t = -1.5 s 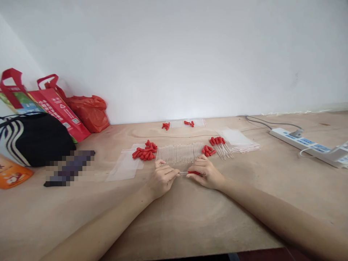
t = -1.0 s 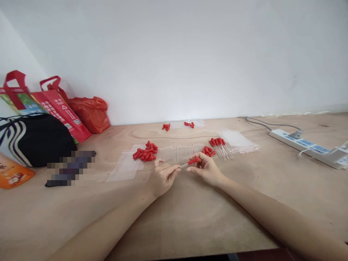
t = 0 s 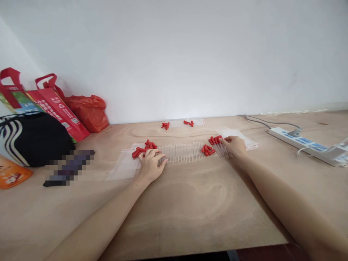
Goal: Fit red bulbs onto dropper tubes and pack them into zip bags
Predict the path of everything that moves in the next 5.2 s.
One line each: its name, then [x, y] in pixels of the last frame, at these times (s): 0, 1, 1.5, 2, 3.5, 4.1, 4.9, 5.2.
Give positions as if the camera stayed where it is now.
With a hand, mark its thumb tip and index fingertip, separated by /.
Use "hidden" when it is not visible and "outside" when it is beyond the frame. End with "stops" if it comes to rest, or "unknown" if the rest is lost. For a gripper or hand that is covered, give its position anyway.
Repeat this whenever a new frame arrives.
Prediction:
red rubber bulb: hidden [207, 151] [207, 151] [197, 166] [192, 168] [193, 171] stops
clear dropper tube: hidden hidden [175, 153] [171, 165] [181, 167] [182, 171] stops
left hand: [165, 159]/[166, 158] [173, 158]/[169, 154] [180, 158]/[174, 150] [175, 170]/[167, 166] [170, 167]/[182, 166] [172, 170]/[183, 169] [174, 173]/[185, 170] [175, 173]/[185, 172]
right hand: [221, 140]/[223, 142] [215, 150]/[212, 151] [210, 153]/[209, 155] [200, 168]/[197, 168] [192, 171]/[187, 170] [190, 174]/[189, 173] stops

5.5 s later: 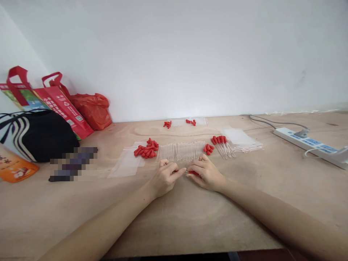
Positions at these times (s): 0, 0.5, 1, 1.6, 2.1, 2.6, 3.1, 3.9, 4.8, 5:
red rubber bulb: [193, 173] [194, 159] [213, 133] [211, 140] stops
clear dropper tube: [184, 172] [184, 165] [217, 149] stops
red rubber bulb: hidden hidden hidden hidden [209, 148] [194, 168] [193, 166] [192, 165] [192, 168] [192, 170]
clear dropper tube: hidden hidden hidden hidden hidden [177, 149] [180, 142] [181, 166] [183, 167] [183, 169]
left hand: [177, 171]/[187, 171] [181, 168]/[184, 166] [179, 167]/[182, 165] [176, 168]/[178, 167] [170, 158]/[170, 158] [178, 148]/[173, 149] [178, 144]/[177, 146] [176, 166]/[182, 167] [175, 168]/[185, 168] [176, 169]/[186, 169]
right hand: [188, 174]/[188, 174] [191, 165]/[192, 159] [210, 138]/[210, 136] [211, 142]/[212, 144] [214, 143]/[215, 150] [196, 170]/[198, 171] [193, 169]/[190, 168] [193, 168]/[188, 168] [190, 171]/[189, 171] [190, 172]/[189, 172]

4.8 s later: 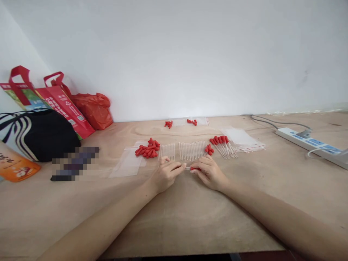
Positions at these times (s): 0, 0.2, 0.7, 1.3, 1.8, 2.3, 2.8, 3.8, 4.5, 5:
red rubber bulb: [194, 168] [194, 170] [193, 172] [191, 170] [196, 157] [216, 136] [213, 141] stops
clear dropper tube: [184, 167] [184, 169] [184, 171] [183, 170] [185, 164] [221, 150] [218, 152] hidden [220, 151] [220, 151]
clear dropper tube: hidden hidden hidden hidden hidden hidden hidden [181, 142] [182, 162] [184, 164]
left hand: [177, 168]/[187, 168] [178, 169]/[188, 169] [182, 171]/[188, 170] [181, 170]/[188, 169] [183, 167]/[186, 167] [183, 169]/[185, 168] [182, 169]/[183, 170] [181, 143]/[178, 146] [177, 162]/[182, 163] [177, 165]/[185, 164]
right hand: [192, 171]/[191, 171] [192, 172]/[190, 172] [190, 174]/[191, 174] [188, 172]/[188, 172] [188, 166]/[190, 163] [218, 140]/[219, 139] [213, 142]/[216, 146] unknown

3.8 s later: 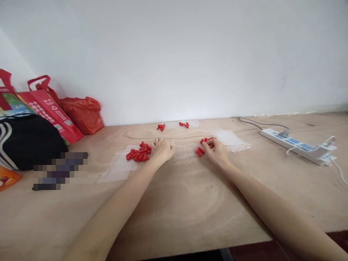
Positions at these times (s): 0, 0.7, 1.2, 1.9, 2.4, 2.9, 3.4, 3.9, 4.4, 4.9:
red rubber bulb: hidden [183, 165] [184, 167] [184, 169] [184, 170] [184, 172] [183, 170] [183, 168] [185, 158] [213, 135]
clear dropper tube: [173, 145] [172, 165] [174, 167] [175, 169] [175, 170] [175, 171] [175, 170] [175, 169] [176, 166] [213, 150]
left hand: [173, 146]/[169, 149] [168, 165]/[172, 166] [168, 168]/[175, 167] [167, 170]/[177, 168] [169, 170]/[178, 169] [170, 172]/[178, 172] [170, 170]/[178, 170] [172, 170]/[178, 169] [173, 169]/[176, 161] [174, 168]/[175, 160]

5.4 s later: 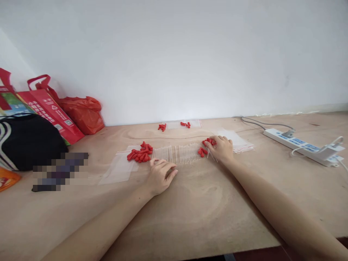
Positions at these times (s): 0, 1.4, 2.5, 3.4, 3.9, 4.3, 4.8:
red rubber bulb: hidden [203, 151] [202, 151] [190, 161] [187, 164] stops
clear dropper tube: hidden hidden hidden [179, 144] [176, 165] stops
left hand: [176, 171]/[176, 169] [176, 170]/[176, 171] [170, 164]/[169, 165] [176, 147]/[174, 149] [171, 165]/[176, 165] [172, 167]/[177, 166] [171, 168]/[179, 167]
right hand: [207, 142]/[210, 141] [217, 150]/[215, 151] [210, 154]/[203, 152] [192, 165]/[189, 160] [190, 167]/[185, 165] [188, 169]/[184, 167] [185, 170]/[181, 168]

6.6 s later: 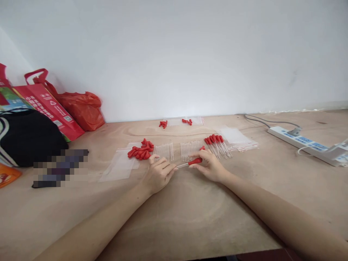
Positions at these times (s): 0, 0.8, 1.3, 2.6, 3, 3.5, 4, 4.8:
red rubber bulb: [195, 162] [208, 136] [204, 140] stops
clear dropper tube: [182, 166] [211, 151] hidden hidden [211, 152] stops
red rubber bulb: hidden [203, 150] [203, 150] [206, 145] [193, 160] [190, 165] [191, 168] [191, 174]
clear dropper tube: hidden hidden hidden [183, 141] [177, 163] [178, 164] [181, 168] [181, 172]
left hand: [177, 167]/[177, 169] [180, 171]/[181, 170] [172, 164]/[172, 167] [181, 145]/[179, 147] [172, 164]/[176, 165] [172, 164]/[177, 165] [171, 168]/[182, 168] [176, 171]/[183, 171]
right hand: [190, 166]/[190, 159] [206, 140]/[208, 141] [201, 144]/[203, 143] [208, 149]/[202, 143] [192, 163]/[191, 160] [190, 167]/[184, 165] [188, 171]/[184, 170] [186, 176]/[186, 175]

